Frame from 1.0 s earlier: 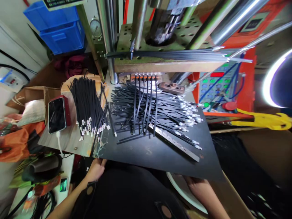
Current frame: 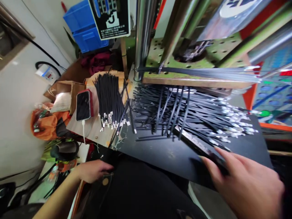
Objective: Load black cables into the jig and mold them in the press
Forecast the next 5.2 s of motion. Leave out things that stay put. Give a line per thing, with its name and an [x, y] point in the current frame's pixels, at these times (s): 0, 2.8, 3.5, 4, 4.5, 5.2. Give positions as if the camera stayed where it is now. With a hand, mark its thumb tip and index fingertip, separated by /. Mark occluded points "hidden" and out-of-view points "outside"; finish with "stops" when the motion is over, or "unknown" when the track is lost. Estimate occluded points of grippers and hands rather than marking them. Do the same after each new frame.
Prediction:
metal jig bar: [201, 148] [162, 153] [181, 162] [183, 161] [180, 161] [150, 149]
bunch of black cables: hidden [55, 140] hidden hidden [220, 196] [160, 163]
left hand: [111, 177]/[113, 176] [44, 108]/[37, 107] [169, 162]/[174, 167] [176, 160]/[180, 163] [169, 158]/[173, 151] [131, 122]/[135, 122]
right hand: [207, 160]/[210, 138] [135, 132]/[140, 124] [149, 126]/[151, 119] [165, 128]/[160, 125] [195, 169]/[192, 168] [171, 156]/[166, 159]

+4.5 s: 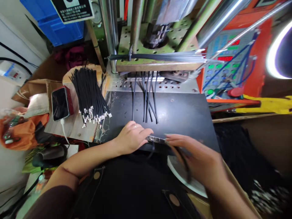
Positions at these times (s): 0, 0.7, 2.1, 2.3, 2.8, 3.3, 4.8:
metal jig bar: [155, 140] [132, 135] [140, 136] [142, 135] [142, 135] [141, 136] [138, 134]
bunch of black cables: [147, 99] [147, 99] [147, 99] [147, 99] [147, 99] [147, 99] [138, 98]
bunch of black cables: [180, 158] [137, 144] [160, 156] [156, 153] [150, 152] [148, 147] hidden
left hand: [146, 139]/[149, 132] [112, 113]/[116, 113] [122, 133]/[126, 135] [126, 135]/[131, 139] [123, 132]/[127, 137] [124, 137]/[133, 133] [130, 66]/[131, 59]
right hand: [164, 143]/[162, 143] [146, 137]/[143, 140] [155, 140]/[154, 138] [149, 140]/[147, 141] [158, 139]/[155, 140] [159, 141]/[154, 141] unknown

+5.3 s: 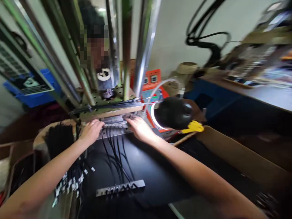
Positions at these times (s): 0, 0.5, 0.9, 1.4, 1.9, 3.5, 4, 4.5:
metal jig bar: [120, 188] [120, 188] [120, 188] [119, 122] [116, 122] hidden hidden hidden
metal jig bar: [115, 125] [127, 148] [135, 151] [139, 154] [139, 154] [139, 154] [139, 154] [111, 194]
bunch of black cables: [116, 155] [139, 162] [119, 138] [133, 140] stops
bunch of black cables: [125, 200] [125, 200] [125, 200] [126, 160] [120, 145] [117, 144] stops
left hand: [99, 127]/[104, 124] [137, 154]/[140, 172] [106, 157]/[106, 143] [102, 131]/[105, 127] [105, 124]/[109, 117] outside/[97, 211] outside [64, 205]/[70, 195]
right hand: [127, 126]/[125, 122] [143, 150]/[133, 141] [142, 146]/[136, 137] [130, 123]/[125, 121] [117, 117]/[116, 114] [177, 202]/[175, 208] [158, 185]/[151, 175] [125, 189]/[121, 183]

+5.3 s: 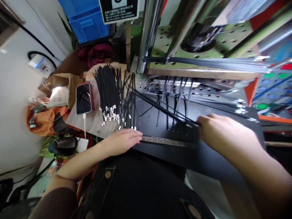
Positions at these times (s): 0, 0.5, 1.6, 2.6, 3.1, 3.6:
metal jig bar: [165, 141] [165, 141] [160, 140] [156, 139] [160, 139] [168, 143]
bunch of black cables: [167, 109] [227, 176] [201, 174] [199, 170] [192, 167] [183, 165]
left hand: [139, 140]/[142, 135] [111, 111]/[120, 111] [134, 126]/[142, 128] [114, 144]/[121, 142] [111, 129]/[114, 125] [156, 142]/[158, 144]
right hand: [205, 125]/[204, 130] [195, 151]/[190, 147] [187, 156]/[184, 154] [187, 148]/[181, 147] [188, 148]/[180, 149] [188, 149]/[182, 142]

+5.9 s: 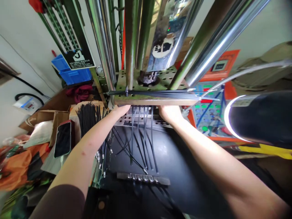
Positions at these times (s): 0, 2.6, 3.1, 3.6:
metal jig bar: [144, 109] hidden [168, 149] [168, 149]
bunch of black cables: [144, 139] hidden [168, 138] [168, 138]
bunch of black cables: [160, 196] [136, 136] [144, 136] [144, 136]
left hand: [129, 105]/[131, 104] [132, 113]/[137, 100] unknown

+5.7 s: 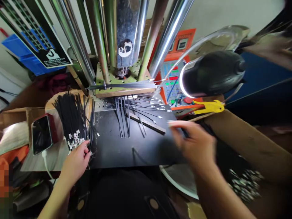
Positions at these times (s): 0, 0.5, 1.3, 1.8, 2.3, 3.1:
metal jig bar: [147, 123] [147, 123] [115, 147] [138, 145] [136, 146] [133, 146]
bunch of black cables: [176, 163] [142, 151] [128, 136] [120, 128] [171, 165] [145, 158]
left hand: [87, 152]/[89, 143] [33, 172]/[39, 167] [100, 159]/[108, 155] [120, 149]/[124, 151] [121, 151]/[124, 151] [117, 148]/[119, 150]
right hand: [178, 128]/[176, 125] [150, 127]/[147, 126] [85, 137]/[88, 131] [146, 131]/[145, 134] [147, 146]/[146, 140] [140, 147]/[139, 148]

